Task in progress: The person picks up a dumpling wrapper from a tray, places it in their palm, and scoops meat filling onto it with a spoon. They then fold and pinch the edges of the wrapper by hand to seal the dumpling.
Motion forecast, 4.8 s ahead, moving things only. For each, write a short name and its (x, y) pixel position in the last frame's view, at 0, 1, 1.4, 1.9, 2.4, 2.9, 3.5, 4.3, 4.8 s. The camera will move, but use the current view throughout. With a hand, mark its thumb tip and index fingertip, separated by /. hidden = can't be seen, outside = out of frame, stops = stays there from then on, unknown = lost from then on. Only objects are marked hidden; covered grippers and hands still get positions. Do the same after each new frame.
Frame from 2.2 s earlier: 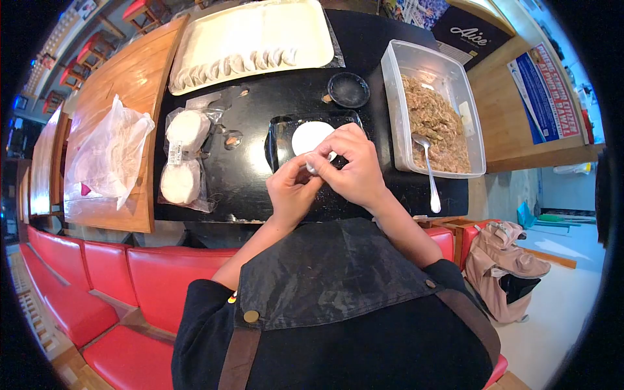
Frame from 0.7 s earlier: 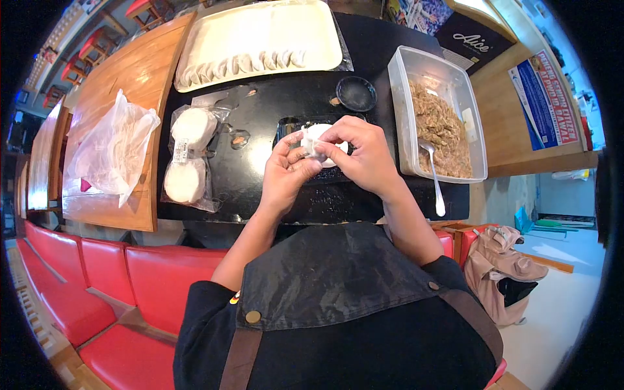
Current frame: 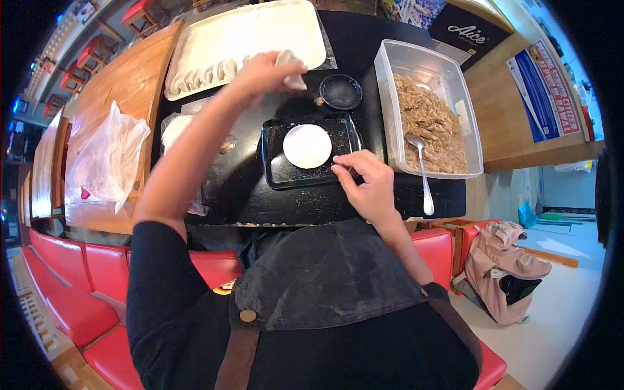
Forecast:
folded dumpling: (291, 70) (293, 58) stops
left hand: (305, 62)/(301, 66) (296, 49)/(290, 53) (292, 51)/(288, 50) (292, 47)/(285, 49) (311, 29)/(304, 28) (267, 137)/(265, 138) (266, 157)/(269, 158) (301, 153)/(308, 154) (304, 156)/(309, 152)
right hand: (337, 166)/(340, 159) (362, 175)/(364, 171) (360, 176)/(361, 171) (359, 177)/(360, 172) (358, 176)/(359, 172) (332, 161)/(335, 154) (314, 148)/(316, 143) stops

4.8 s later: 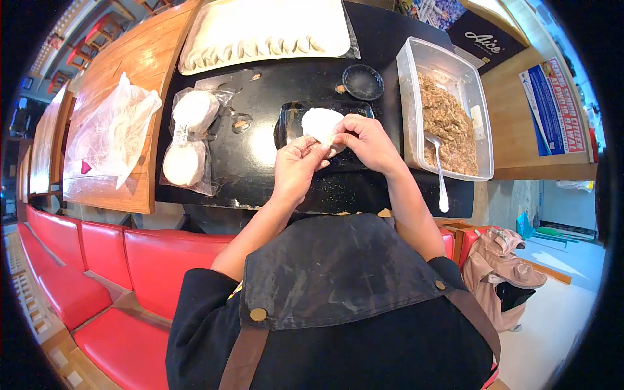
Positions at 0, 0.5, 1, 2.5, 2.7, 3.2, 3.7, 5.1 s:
round dumpling wrapper: (323, 126) (320, 122) (321, 121) (322, 121) (322, 121) (362, 111) (344, 115) (354, 158)
metal spoon: (440, 171) (440, 171) (440, 171) (440, 171) (440, 171) (440, 171) (440, 171) (468, 119)
left hand: (325, 142)/(330, 138) (319, 137)/(325, 135) (316, 130)/(322, 132) (317, 130)/(319, 133) (319, 130)/(320, 133) (328, 115)/(333, 117) (286, 110)/(291, 115) (328, 127)/(365, 124)
right hand: (338, 136)/(336, 132) (330, 139)/(329, 124) (334, 136)/(331, 130) (324, 136)/(324, 130) (326, 132)/(326, 127) (391, 101)/(392, 91) (362, 100)/(360, 90) (472, 151)/(472, 141)

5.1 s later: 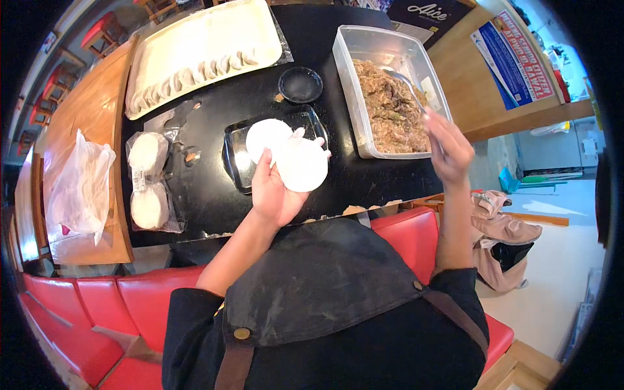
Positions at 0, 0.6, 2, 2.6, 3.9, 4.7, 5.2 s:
round dumpling wrapper: (302, 165) (300, 168) (303, 168) (291, 158) (256, 157) (235, 152) (264, 176)
metal spoon: (413, 96) (398, 118) (435, 139) (330, 178) (331, 139) (315, 147) (320, 153)
left hand: (266, 142)/(305, 129) (264, 145)/(303, 130) (267, 146)/(307, 134) (241, 140)/(290, 120) (195, 160)/(255, 120) (178, 166)/(229, 119) (202, 147)/(271, 136)
right hand: (425, 128)/(422, 117) (420, 139)/(413, 134) (471, 136)/(462, 133) (369, 222)/(369, 213) (387, 125)/(401, 124) (361, 129)/(376, 125) (369, 123)/(381, 117)

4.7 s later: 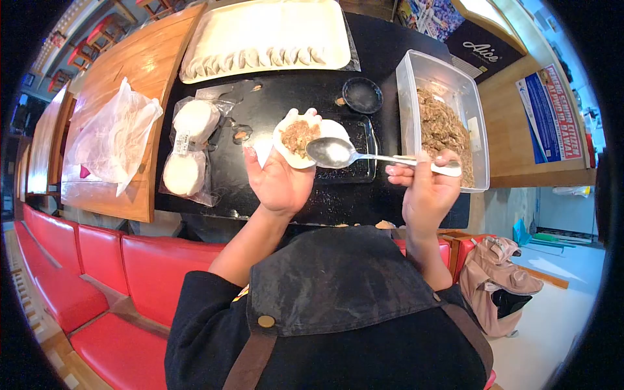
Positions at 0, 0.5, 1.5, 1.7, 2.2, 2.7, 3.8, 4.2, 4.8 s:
round dumpling wrapper: (298, 141) (321, 172) (311, 158) (299, 153) (317, 164) (305, 156) (303, 160) (293, 156) hidden
metal spoon: (375, 157) (382, 164) (375, 152) (387, 153) (375, 161) (370, 148) (376, 158) (387, 147) (363, 155)
left hand: (239, 139)/(298, 108) (267, 128)/(337, 136) (242, 144)/(316, 122) (231, 149)/(301, 118) (243, 143)/(321, 131) (232, 154)/(308, 116) (230, 157)/(303, 128) (225, 166)/(294, 120) unknown
right hand: (422, 152)/(434, 152) (433, 149)/(443, 146) (426, 140)/(436, 142) (436, 144)/(445, 147) (430, 152)/(445, 149) (426, 139)/(433, 141) (432, 151)/(443, 150) (453, 148)/(457, 146) (417, 155)/(428, 156)

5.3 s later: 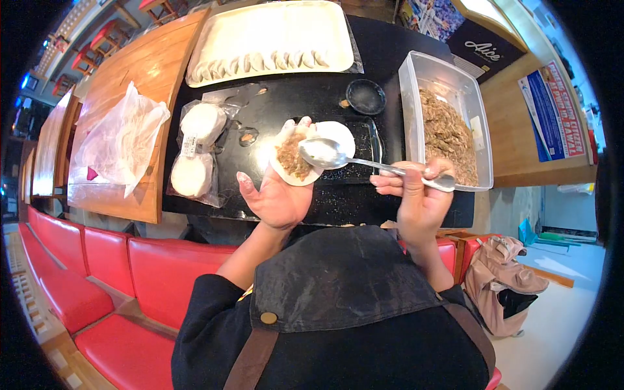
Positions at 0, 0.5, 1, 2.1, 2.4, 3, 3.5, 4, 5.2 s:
round dumpling wrapper: hidden (292, 156) (305, 165) (314, 170) (316, 176) (322, 185) (306, 165) (305, 162) (295, 148)
metal spoon: (369, 164) (365, 170) (366, 173) (393, 103) (406, 103) (388, 139) (392, 98) (383, 128) (399, 116)
right hand: (415, 166)/(426, 166) (422, 181)/(420, 176) (424, 175)/(427, 170) (410, 104)/(405, 101) (443, 106)/(435, 101) (444, 120)/(429, 117) (412, 92)/(406, 92) (446, 119)/(434, 112) (450, 116)/(441, 110)

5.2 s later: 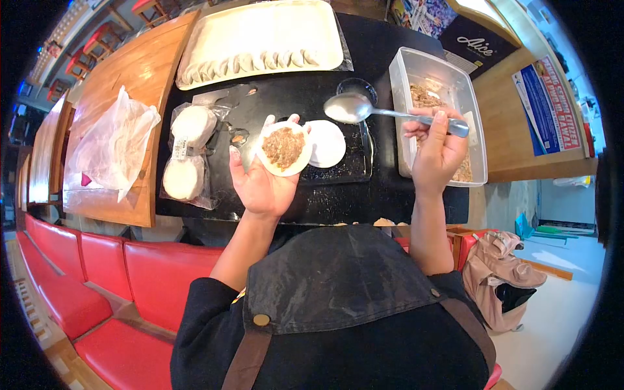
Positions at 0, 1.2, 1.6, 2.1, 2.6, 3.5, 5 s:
round dumpling wrapper: (284, 148) (293, 147) (326, 187) (331, 199) (325, 188) (324, 197) (326, 189)
metal spoon: (388, 113) (383, 100) (377, 129) (361, 126) (377, 84) (383, 103) (324, 136)
left hand: (229, 142)/(276, 113) (237, 136)/(288, 113) (288, 127)/(347, 153) (294, 134)/(358, 172) (280, 130)/(347, 157) (283, 132)/(353, 173) (287, 132)/(348, 155)
right hand: (440, 111)/(431, 105) (402, 97)/(403, 97) (440, 94)/(431, 88) (403, 81)/(392, 83) (401, 63)/(400, 64) (424, 63)/(417, 69) (329, 115)/(332, 96)

